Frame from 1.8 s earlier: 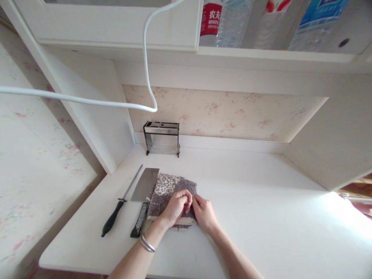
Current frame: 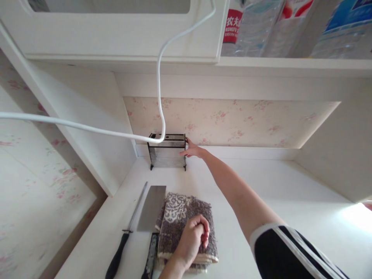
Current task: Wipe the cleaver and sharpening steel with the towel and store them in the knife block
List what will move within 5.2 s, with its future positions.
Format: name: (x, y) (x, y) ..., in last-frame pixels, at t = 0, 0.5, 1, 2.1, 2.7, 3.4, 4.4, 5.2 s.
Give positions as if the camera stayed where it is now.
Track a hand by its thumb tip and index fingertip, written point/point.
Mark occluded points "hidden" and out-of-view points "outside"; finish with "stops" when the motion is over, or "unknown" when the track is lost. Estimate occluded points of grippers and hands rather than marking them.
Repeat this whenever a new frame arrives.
black and steel knife block: (167, 151) (180, 154) (210, 153) (213, 153) stops
cleaver with dark handle: (151, 223) (151, 223) (151, 223) (151, 223) (153, 224) (173, 208) (209, 195) (225, 196)
gray-brown patterned towel: (185, 227) (185, 227) (185, 227) (186, 232) (212, 202) (219, 204) (229, 218) (228, 213)
left hand: (206, 231)/(208, 232) (207, 230)/(207, 231) (209, 229)/(208, 231) (142, 247)/(141, 240) (163, 251)/(154, 261) (182, 236)/(178, 234) (207, 232)/(209, 223) (202, 233)/(209, 221)
right hand: (179, 156)/(183, 139) (193, 155)/(194, 141) (225, 155)/(223, 142) (214, 250)/(195, 244) (227, 203)/(220, 198) (228, 213)/(223, 200) (230, 227)/(221, 213) (227, 205)/(222, 203)

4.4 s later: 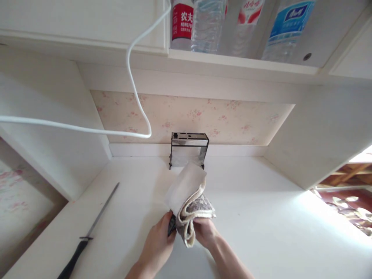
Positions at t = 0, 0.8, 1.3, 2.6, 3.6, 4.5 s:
cleaver with dark handle: (182, 192) (198, 191) (191, 207) (189, 186) (195, 215) (186, 200)
gray-brown patterned towel: (194, 212) (196, 207) (224, 198) (197, 206) (226, 195) (226, 199)
left hand: (174, 229)/(177, 220) (170, 230)/(179, 218) (168, 228)/(178, 218) (176, 216)/(177, 230) (181, 225)/(179, 238) (184, 223)/(181, 214)
right hand: (191, 220)/(187, 208) (194, 199)/(191, 198) (223, 189)/(221, 186) (191, 201)/(188, 199) (219, 189)/(220, 186) (231, 190)/(228, 185)

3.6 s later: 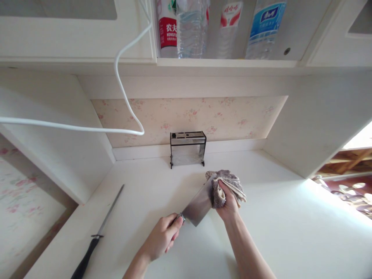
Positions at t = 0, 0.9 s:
cleaver with dark handle: (196, 208) (189, 196)
left hand: (182, 217)/(182, 230) (186, 217)/(184, 208)
right hand: (218, 182)/(219, 180) (229, 182)/(226, 178)

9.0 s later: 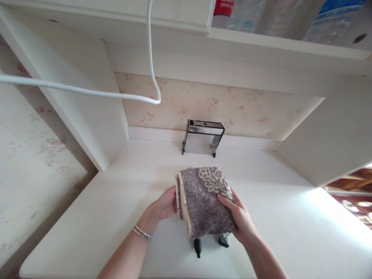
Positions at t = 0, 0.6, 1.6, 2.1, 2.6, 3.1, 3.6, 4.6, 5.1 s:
cleaver with dark handle: (223, 240) (223, 240) (216, 200) (226, 176) (233, 138) (238, 106) (235, 109) (220, 122) (223, 121)
sharpening steel with black handle: (198, 246) (198, 246) (198, 246) (198, 246) (198, 246) (198, 246) (198, 246) (198, 246) (196, 199)
gray-brown patterned towel: (205, 201) (264, 209) stops
right hand: (220, 194)/(221, 183) (273, 205)/(274, 202) (236, 232)/(222, 228) (236, 205)/(234, 198) unknown

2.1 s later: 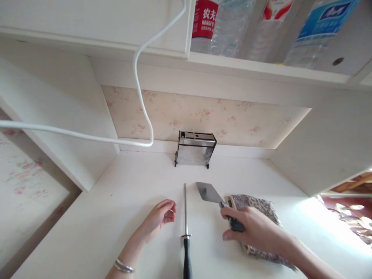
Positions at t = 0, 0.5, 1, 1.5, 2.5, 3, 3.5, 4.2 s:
cleaver with dark handle: (216, 199) (222, 156) (227, 122) (225, 124) (211, 136) stops
sharpening steel with black handle: (186, 235) (186, 235) (186, 235) (186, 235) (186, 235) (184, 224) (210, 156) (192, 112)
left hand: (174, 204)/(176, 207) (174, 200)/(177, 205) (173, 200)/(176, 205) (173, 200)/(176, 205) (177, 222)/(184, 217) (191, 246)/(184, 251) (224, 156)/(221, 150) (198, 108)/(194, 105)

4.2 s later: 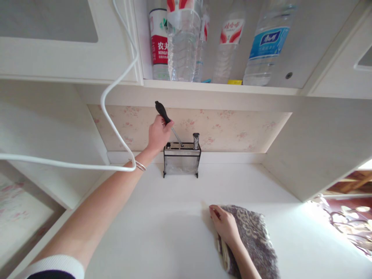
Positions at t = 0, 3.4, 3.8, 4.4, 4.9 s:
black and steel knife block: (182, 160) (229, 174) stops
cleaver with dark handle: (196, 144) (253, 159) stops
sharpening steel with black handle: (170, 126) (234, 156) stops
left hand: (172, 122)/(169, 120) (204, 185)/(206, 179) (170, 216)/(170, 216) (163, 212)/(163, 215) (163, 214)/(163, 218)

